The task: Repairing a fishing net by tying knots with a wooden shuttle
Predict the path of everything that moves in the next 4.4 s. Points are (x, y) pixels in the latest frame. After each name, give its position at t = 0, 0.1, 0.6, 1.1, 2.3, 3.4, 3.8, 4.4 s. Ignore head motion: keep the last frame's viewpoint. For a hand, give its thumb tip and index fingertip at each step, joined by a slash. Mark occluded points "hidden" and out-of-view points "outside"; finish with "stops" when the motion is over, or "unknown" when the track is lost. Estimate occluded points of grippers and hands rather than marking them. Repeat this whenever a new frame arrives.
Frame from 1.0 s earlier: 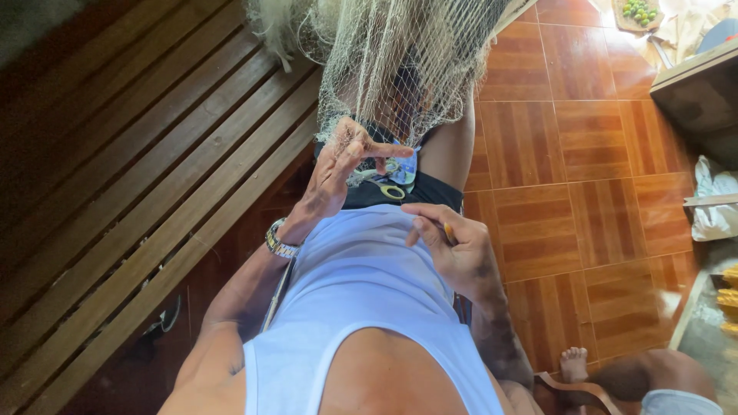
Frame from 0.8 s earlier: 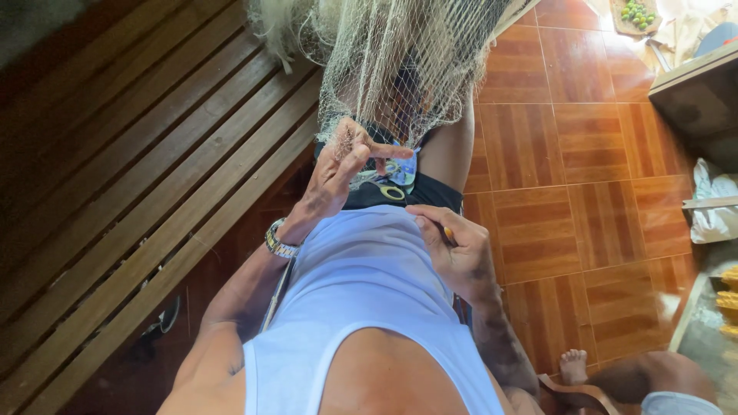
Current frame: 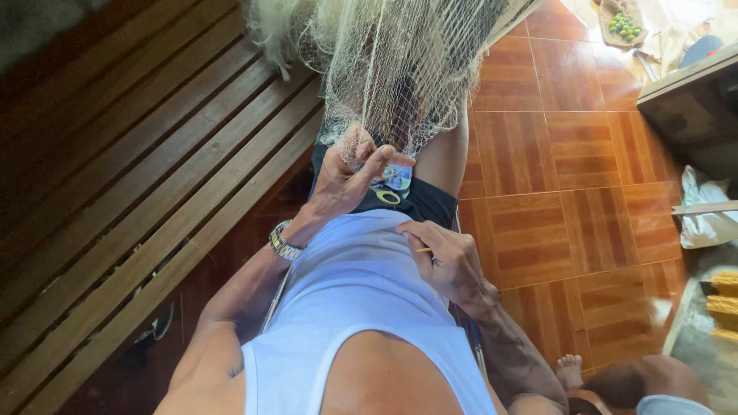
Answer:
small wooden netting shuttle: (424, 250) (424, 251) (422, 249) (423, 252) (399, 235) (420, 172) (426, 144) (427, 138)
left hand: (399, 149)/(374, 179) (401, 147)/(380, 181) (379, 148)/(402, 160) (373, 152)/(381, 155) (379, 163)/(364, 157) (360, 146)/(361, 147) stops
right hand: (406, 233)/(394, 231) (406, 233)/(395, 231) (403, 230)/(393, 230) (403, 230)/(393, 224) (380, 220)/(373, 218) (393, 176)/(411, 146) (400, 143)/(400, 145) (428, 147)/(424, 137)

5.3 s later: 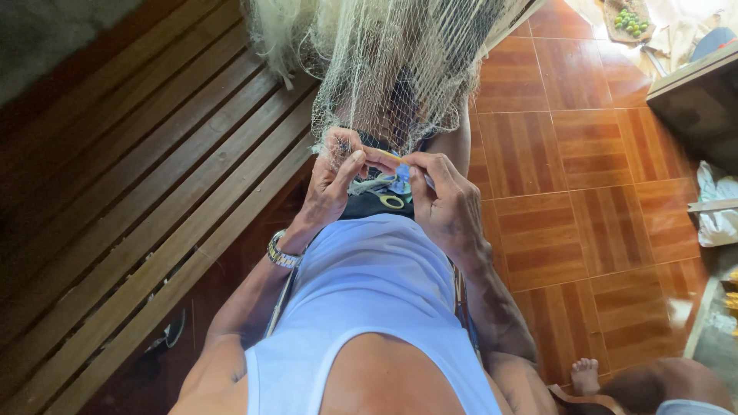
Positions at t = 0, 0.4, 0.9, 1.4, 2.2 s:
white mesh fishing net: (386, 69) (385, 70) (387, 69) (383, 53) (383, 54)
small wooden netting shuttle: (394, 159) (390, 158) (385, 161) (375, 171) (353, 172)
right hand: (414, 167)/(404, 160) (413, 163)/(402, 157) (407, 165)/(398, 159) (375, 181)/(378, 157) (369, 176)/(363, 165)

